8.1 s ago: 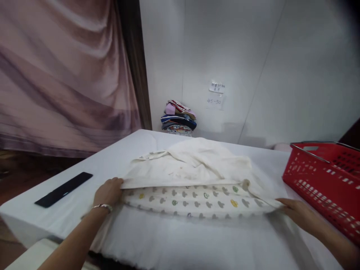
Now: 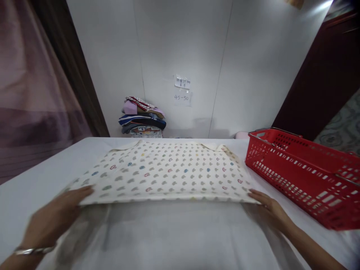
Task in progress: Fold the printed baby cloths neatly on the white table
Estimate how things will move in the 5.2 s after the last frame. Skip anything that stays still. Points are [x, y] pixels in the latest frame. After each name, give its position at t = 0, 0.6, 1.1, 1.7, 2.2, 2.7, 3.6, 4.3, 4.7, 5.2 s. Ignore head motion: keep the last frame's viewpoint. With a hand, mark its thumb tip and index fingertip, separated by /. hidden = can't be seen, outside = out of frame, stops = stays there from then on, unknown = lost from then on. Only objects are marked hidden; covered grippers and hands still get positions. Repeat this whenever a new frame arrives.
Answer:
cream mushroom-print baby cloth: [169, 173] [160, 193] [162, 187] [159, 181] [155, 188] [151, 199] [148, 195] stops
right hand: [257, 206]/[247, 197] [265, 249]/[250, 241] unknown

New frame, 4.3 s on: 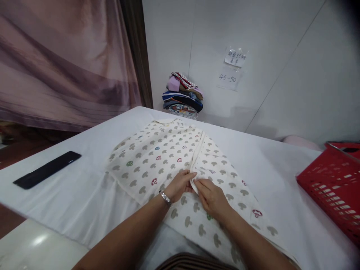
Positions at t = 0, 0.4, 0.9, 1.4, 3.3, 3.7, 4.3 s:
cream mushroom-print baby cloth: [178, 170] [177, 170] [177, 170] [177, 170] [206, 155] [202, 154] [196, 165]
left hand: [198, 173]/[197, 176] [199, 174]/[197, 176] [199, 178]/[197, 177] [194, 176]/[193, 168] [276, 160]/[273, 154] [268, 164]/[271, 161] [252, 203]/[252, 192]
right hand: [201, 192]/[191, 181] [201, 193]/[191, 184] [201, 196]/[191, 187] [215, 195]/[205, 179] [293, 235]/[280, 219] [293, 231]/[280, 219] [289, 191]/[282, 189]

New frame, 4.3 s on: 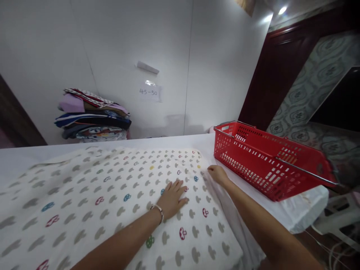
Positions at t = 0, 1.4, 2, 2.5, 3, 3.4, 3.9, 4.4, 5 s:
cream mushroom-print baby cloth: [124, 199] [127, 192] [126, 193] [123, 196] [123, 196] [123, 196] [123, 196] [123, 196] [117, 199]
right hand: [210, 171]/[207, 172] [203, 157]/[205, 157] [199, 152]/[201, 153] [183, 157]/[183, 153] [187, 155]/[188, 151] [189, 155]/[191, 151] [194, 165]/[196, 159] [236, 212]/[231, 209] [234, 242]/[237, 247]

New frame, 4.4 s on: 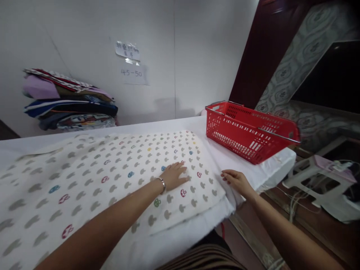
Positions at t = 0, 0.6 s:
left hand: [189, 179]/[187, 169] [202, 214]/[204, 209]
right hand: [224, 174]/[221, 173] [223, 193]/[225, 196]

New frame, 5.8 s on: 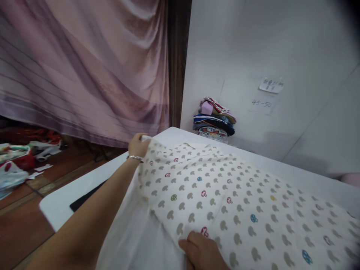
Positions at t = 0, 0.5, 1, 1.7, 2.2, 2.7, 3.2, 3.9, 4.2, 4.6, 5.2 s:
cream mushroom-print baby cloth: [225, 201] [252, 222] [247, 231] [241, 212] [257, 222] [263, 240] [279, 248] [283, 250] [287, 252] [289, 254] [281, 253]
left hand: [151, 142]/[149, 138] outside/[226, 260] outside [217, 166]/[217, 165] [242, 167]/[243, 164] [259, 198]/[260, 199] [275, 202]/[273, 196] [277, 222]/[284, 215] [286, 231]/[291, 223] [286, 237]/[291, 224] [263, 219]/[267, 216]

